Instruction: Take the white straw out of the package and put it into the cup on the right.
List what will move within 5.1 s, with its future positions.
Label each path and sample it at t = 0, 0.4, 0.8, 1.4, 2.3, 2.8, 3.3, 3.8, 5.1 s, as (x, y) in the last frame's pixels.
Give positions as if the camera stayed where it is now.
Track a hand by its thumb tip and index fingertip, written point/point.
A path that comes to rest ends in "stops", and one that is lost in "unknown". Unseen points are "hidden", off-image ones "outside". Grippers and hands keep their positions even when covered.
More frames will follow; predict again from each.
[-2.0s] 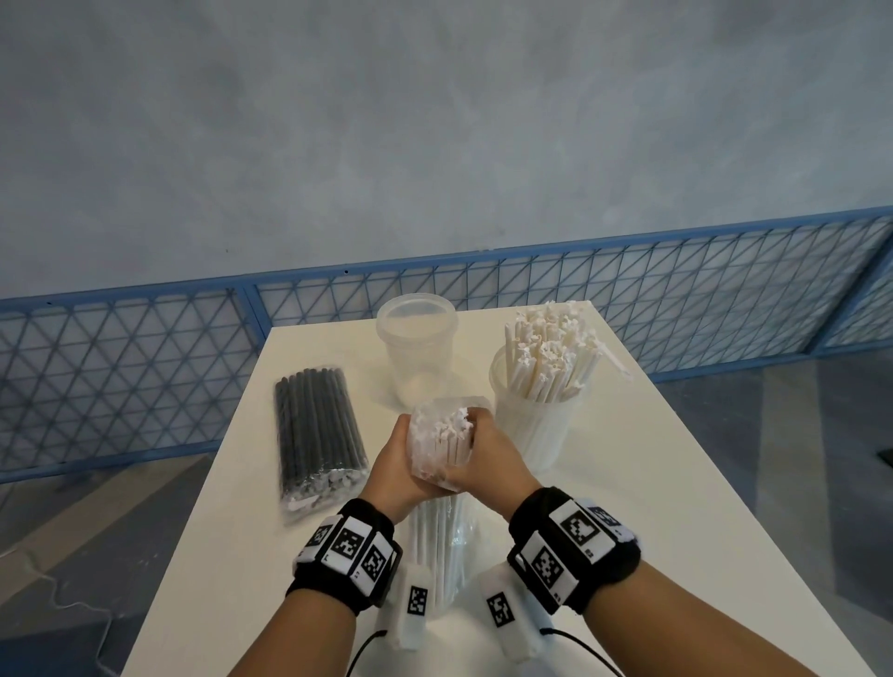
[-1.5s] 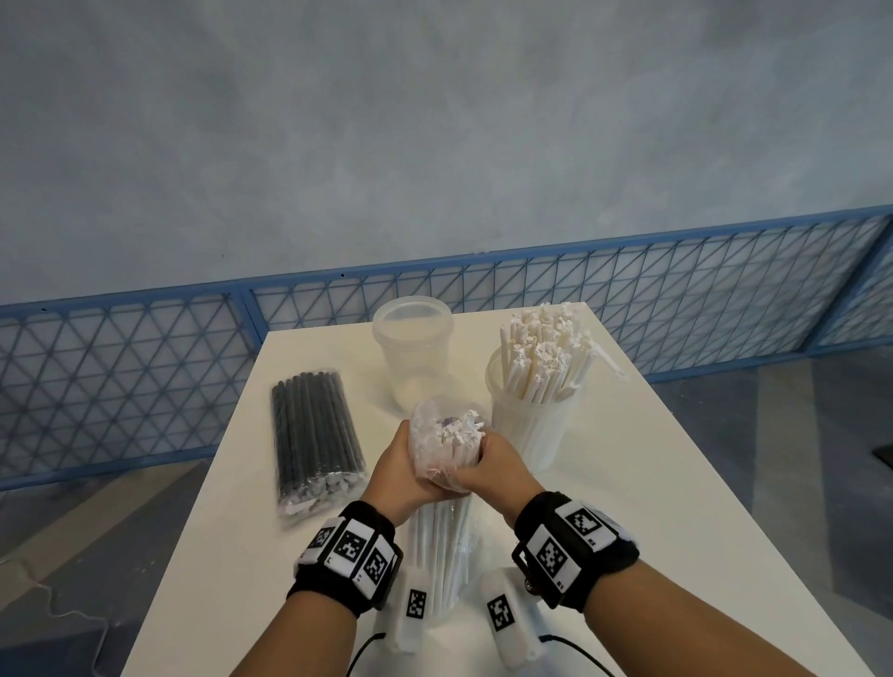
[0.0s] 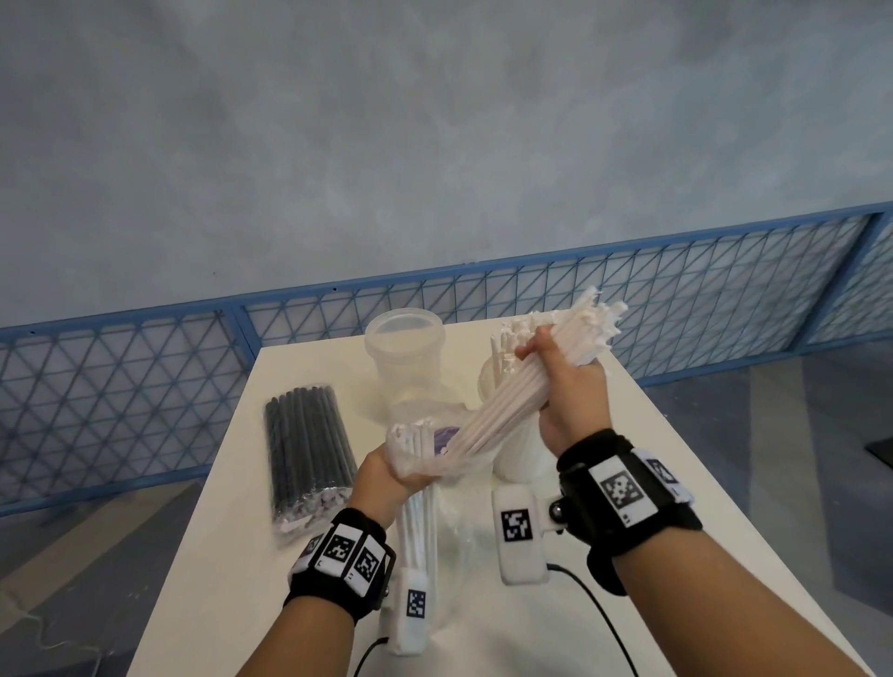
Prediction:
clear plastic white-straw package: (426, 503) (423, 503) (426, 504) (432, 499) (428, 514) (434, 522) (446, 532) (441, 540) (454, 549)
bunch of white wrapped straws: (530, 380) (597, 328) (575, 295) (516, 357) hidden hidden hidden hidden hidden
bunch of white wrapped straws: (416, 503) (407, 506) (411, 504) (422, 506) (426, 514) (433, 475) (456, 418) (454, 444) (500, 418)
left hand: (443, 474)/(437, 451) (418, 464)/(402, 447) (427, 465)/(410, 444) (441, 463)/(424, 436) (470, 463)/(457, 424) (464, 512)/(391, 414) (478, 507)/(464, 465) (461, 519)/(453, 475) (471, 526)/(464, 474)
right hand: (535, 330)/(533, 344) (624, 268)/(615, 278) (578, 240)/(589, 242) (507, 309)/(511, 301) (413, 471)/(433, 468) (407, 473)/(407, 442) (428, 390)/(433, 384) (434, 450)/(443, 413) (460, 422)/(460, 433)

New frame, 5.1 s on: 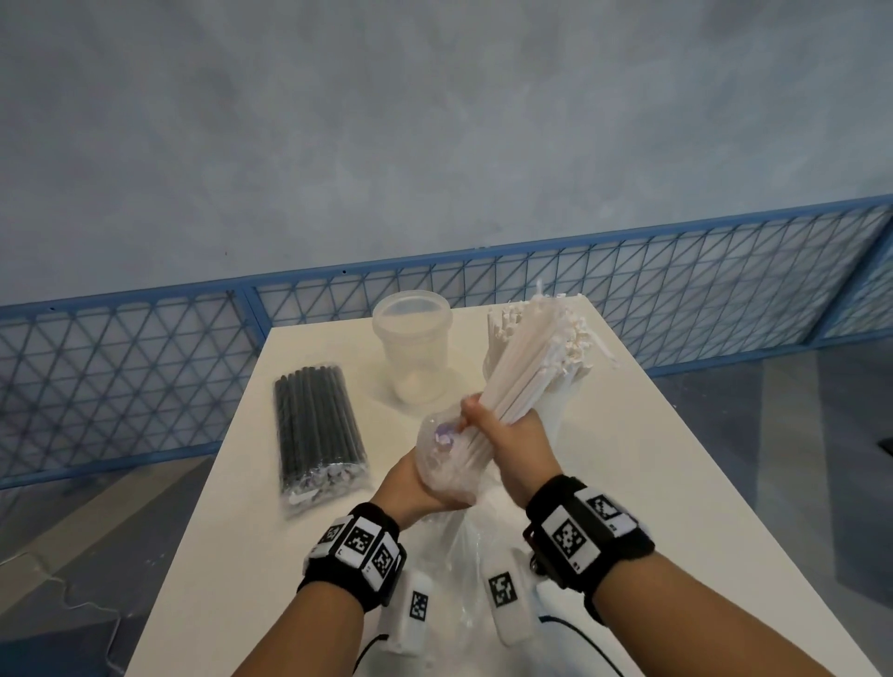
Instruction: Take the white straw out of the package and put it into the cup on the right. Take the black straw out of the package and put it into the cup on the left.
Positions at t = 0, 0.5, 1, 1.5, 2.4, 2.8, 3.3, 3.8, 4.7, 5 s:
clear plastic white-straw package: (455, 523) (445, 515) (452, 496) (452, 495) (468, 489) (522, 517) (549, 499) (541, 544) (557, 531) (570, 538)
bunch of white wrapped straws: (502, 398) (622, 242) (534, 285) (511, 316) hidden hidden hidden hidden hidden hidden
left hand: (472, 503)/(466, 452) (452, 465)/(439, 443) (463, 457)/(451, 427) (459, 458)/(451, 428) (454, 439)/(435, 429) (486, 469)/(463, 448) (441, 468)/(441, 478) (463, 509)/(463, 482) (546, 568)/(529, 513) (539, 578)/(523, 511)
right hand: (463, 401)/(463, 411) (575, 237)/(581, 248) (511, 295)/(511, 287) (499, 281)/(512, 278) (553, 483)/(540, 497) (581, 503)/(582, 505) (642, 473)/(659, 450) (571, 564)/(570, 505) (576, 559)/(578, 498) (622, 589)/(617, 494)

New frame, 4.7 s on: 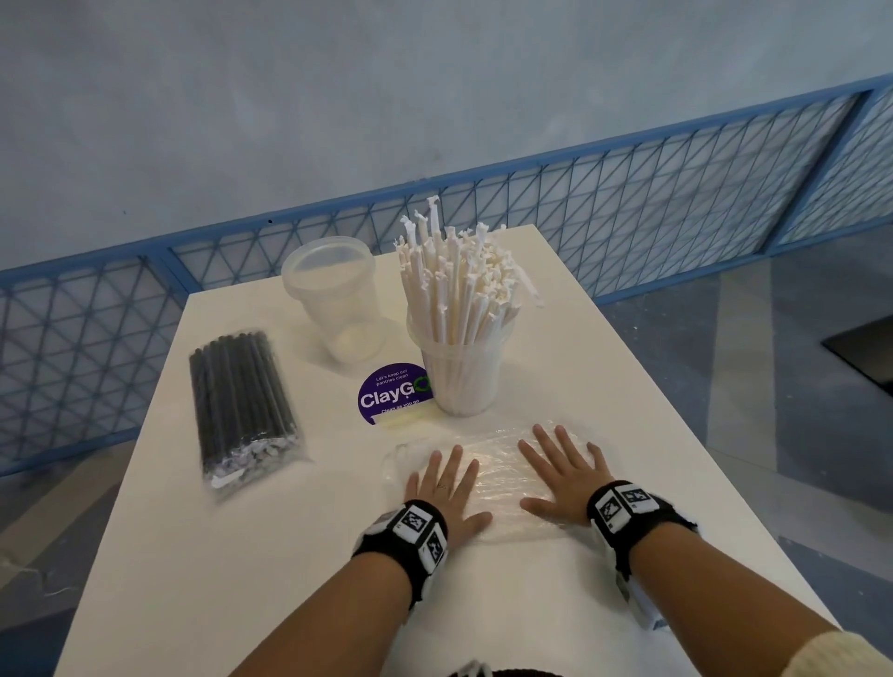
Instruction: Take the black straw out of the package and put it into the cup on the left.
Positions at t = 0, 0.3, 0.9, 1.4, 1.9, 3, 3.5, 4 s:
clear plastic white-straw package: (500, 479) (511, 487) (492, 505) stops
clear cup of white straws: (460, 325) (460, 325) (460, 325) (464, 321) (463, 314) (475, 317) (470, 318) (489, 307)
left hand: (489, 517)/(473, 463) (482, 528)/(466, 463) (468, 460)/(443, 402) (437, 335)/(404, 266) (468, 312)/(455, 266) (474, 292)/(436, 215) (488, 321)/(433, 196) (481, 270)/(449, 212)
right hand: (518, 505)/(521, 442) (558, 533)/(558, 435) (519, 480)/(540, 403) (447, 329)/(505, 253) (436, 298)/(466, 244) (456, 276)/(491, 214) (467, 349)/(478, 252) (474, 272)/(483, 252)

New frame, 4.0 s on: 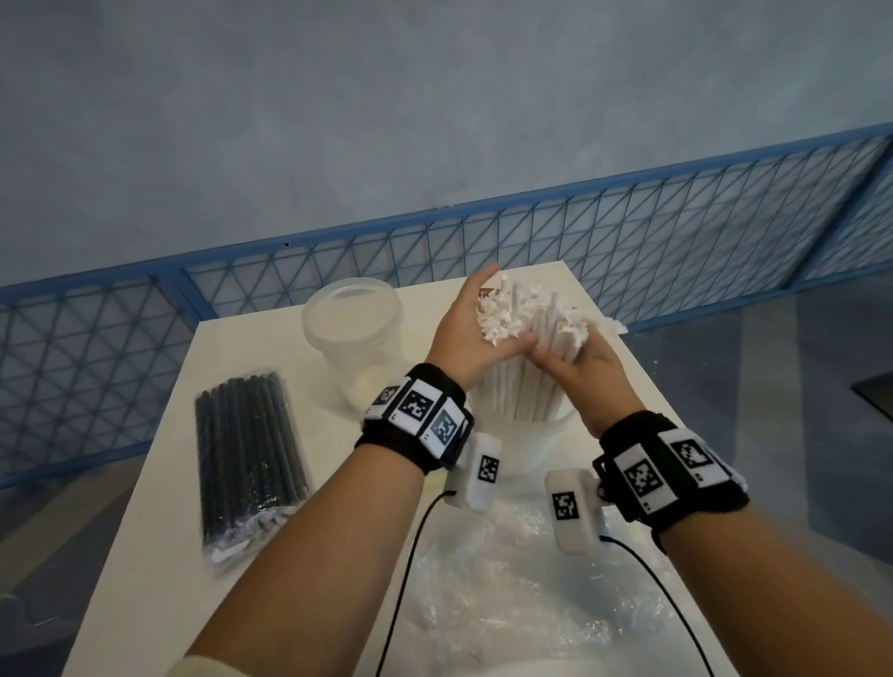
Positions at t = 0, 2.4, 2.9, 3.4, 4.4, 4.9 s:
clear cup of white straws: (530, 370) (518, 393) stops
clear plastic cup: (356, 339) hidden (351, 471) stops
plastic package of black straws: (251, 465) (251, 465) (251, 465) (251, 465) (249, 464) (242, 577)

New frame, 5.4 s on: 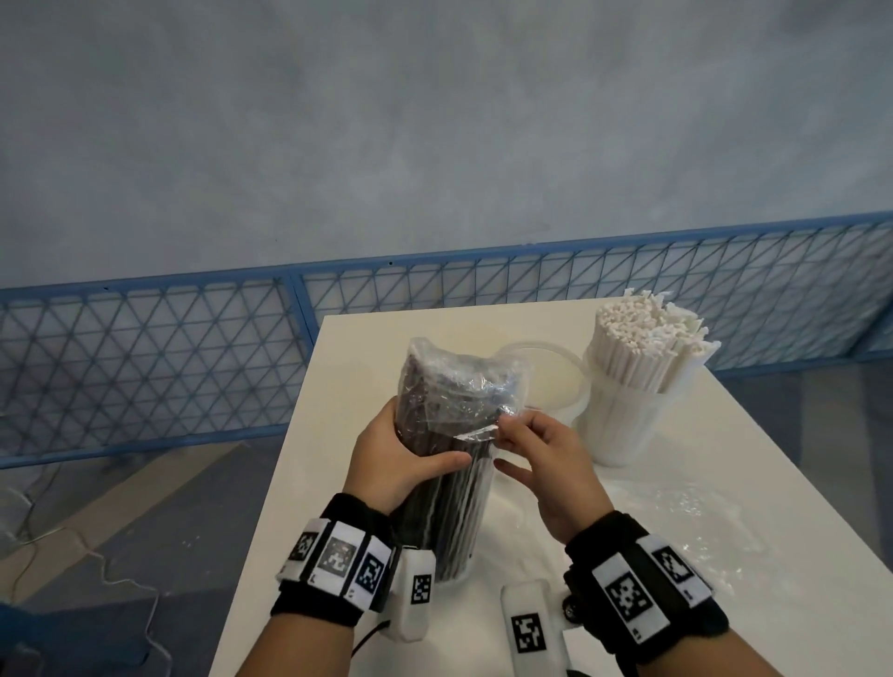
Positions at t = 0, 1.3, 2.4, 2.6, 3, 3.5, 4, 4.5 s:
plastic package of black straws: (452, 458) (448, 443) (448, 444) (437, 446) (448, 442) (449, 449) stops
bunch of black straws: hidden hidden (483, 364) (461, 352) (491, 362) (512, 336) (528, 307) (584, 318)
left hand: (469, 456)/(434, 404) (466, 482)/(436, 427) (454, 481)/(429, 437) (449, 474)/(420, 433) (477, 442)/(447, 394) (467, 437)/(441, 404) (458, 429)/(433, 401) (451, 423)/(423, 403)
right hand: (500, 415)/(495, 423) (454, 377)/(437, 343) (506, 329)/(502, 325) (492, 346)/(515, 327) (456, 369)/(466, 361) (487, 316)/(501, 309) (485, 317)/(497, 314) (532, 314)/(536, 315)

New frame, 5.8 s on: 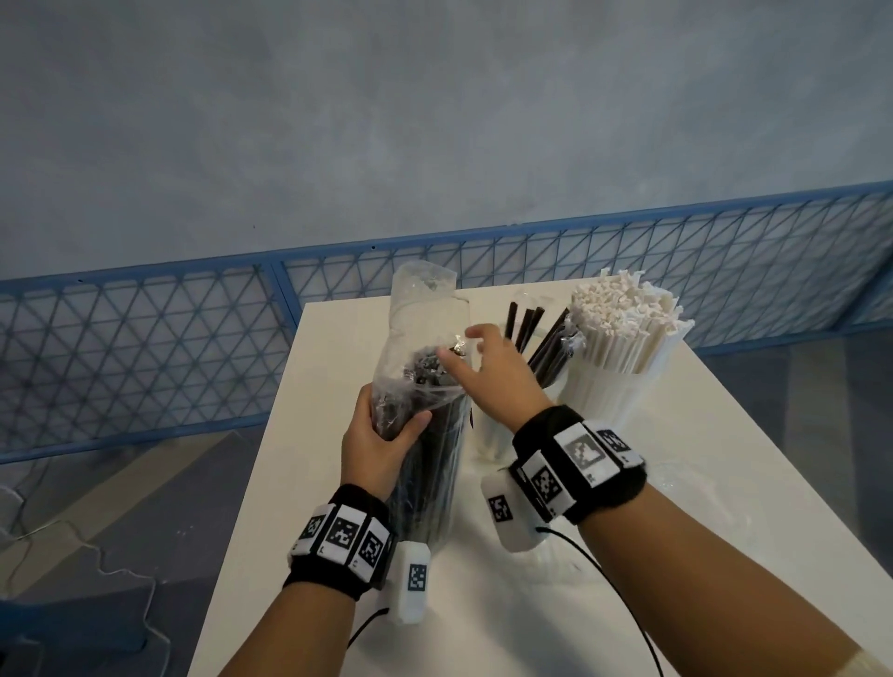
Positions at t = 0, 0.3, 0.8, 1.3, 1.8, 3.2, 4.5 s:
left hand: (432, 415)/(403, 389) (436, 438)/(387, 381) (437, 436)/(398, 390) (437, 429)/(404, 386) (440, 433)/(391, 381) (444, 436)/(404, 386) (446, 438)/(411, 394)
right hand: (439, 353)/(462, 330) (456, 385)/(441, 347) (424, 413)/(432, 355) (417, 405)/(447, 353) (409, 403)/(430, 364) (435, 361)/(445, 346) (429, 370)/(450, 346)

